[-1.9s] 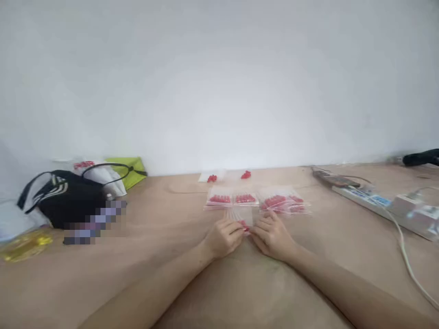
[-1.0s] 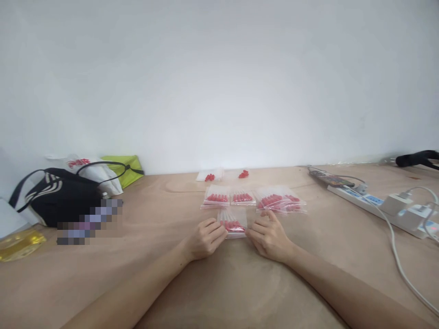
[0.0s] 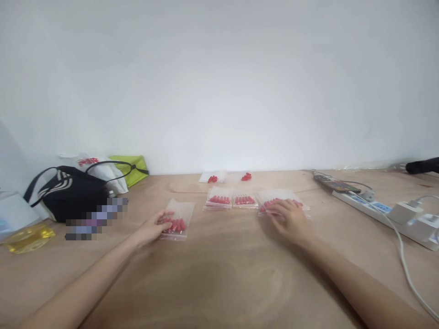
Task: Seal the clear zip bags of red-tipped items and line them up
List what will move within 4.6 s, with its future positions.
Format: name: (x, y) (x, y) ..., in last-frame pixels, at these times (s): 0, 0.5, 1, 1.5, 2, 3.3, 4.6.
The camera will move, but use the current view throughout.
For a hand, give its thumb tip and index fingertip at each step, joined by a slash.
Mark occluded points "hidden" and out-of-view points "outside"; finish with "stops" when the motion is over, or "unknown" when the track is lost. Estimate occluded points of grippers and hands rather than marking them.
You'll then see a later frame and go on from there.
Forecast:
clear zip bag of red-tipped items: (178, 220) (196, 202) stops
clear zip bag of red-tipped items: (272, 201) (272, 202) (247, 236) (243, 229) (239, 227) (235, 225) (236, 223)
left hand: (177, 223)/(176, 214) (198, 207)/(196, 198) (226, 265)/(233, 234) (236, 258)/(242, 240) (228, 242)/(230, 243) (226, 239)/(229, 240) (229, 238)/(232, 237)
right hand: (271, 216)/(267, 213) (272, 211)/(270, 212) (243, 256)/(236, 261) (259, 240)/(256, 242) (257, 238)/(257, 242) (245, 236)/(245, 240) (251, 232)/(252, 238)

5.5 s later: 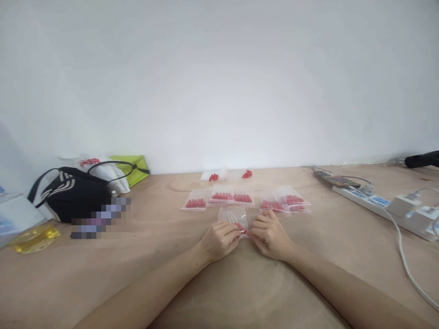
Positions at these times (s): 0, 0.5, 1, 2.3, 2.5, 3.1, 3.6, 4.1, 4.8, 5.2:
clear zip bag of red-tipped items: (235, 222) (234, 220) (235, 222) (195, 194) (199, 196) stops
clear zip bag of red-tipped items: (270, 201) (270, 201) (270, 201) (271, 202) (270, 201) (265, 210) (252, 230) (252, 228) (250, 223) (248, 222)
left hand: (239, 236)/(240, 238) (239, 236)/(241, 236) (236, 236)/(236, 237) (192, 194)/(190, 189) (199, 196)/(198, 190) (245, 200)/(244, 192) (233, 228)/(236, 220) (247, 255)/(254, 246) (240, 237)/(244, 235) (238, 234)/(239, 235)
right hand: (250, 233)/(251, 239) (246, 233)/(247, 238) (248, 235)/(249, 240) (273, 213)/(272, 204) (275, 209)/(270, 209) (275, 208)/(269, 213) (256, 242)/(252, 234) (273, 242)/(266, 241) (270, 232)/(269, 238) (267, 231)/(267, 237)

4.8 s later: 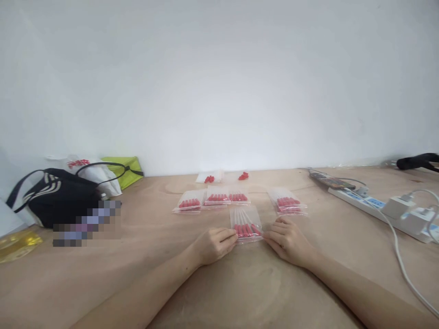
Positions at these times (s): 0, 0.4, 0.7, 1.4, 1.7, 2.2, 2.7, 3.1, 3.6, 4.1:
clear zip bag of red-tipped items: (246, 227) (243, 225) (243, 226) (238, 223) (237, 225) (238, 228) (252, 231) (262, 185) (253, 196) (253, 196)
left hand: (235, 242)/(239, 240) (233, 238)/(235, 239) (232, 238)/(234, 241) (241, 238)/(240, 239) (239, 240)/(236, 243) (230, 241)/(224, 244) (236, 248)/(235, 235) (230, 242)/(235, 230) (229, 243)/(234, 231) unknown
right hand: (267, 236)/(266, 242) (263, 235)/(263, 241) (263, 237)/(263, 243) (246, 236)/(248, 243) (251, 237)/(250, 245) (257, 238)/(256, 245) (260, 239)/(263, 246) (273, 193)/(271, 198) (263, 204)/(262, 196) (283, 211)/(279, 206)

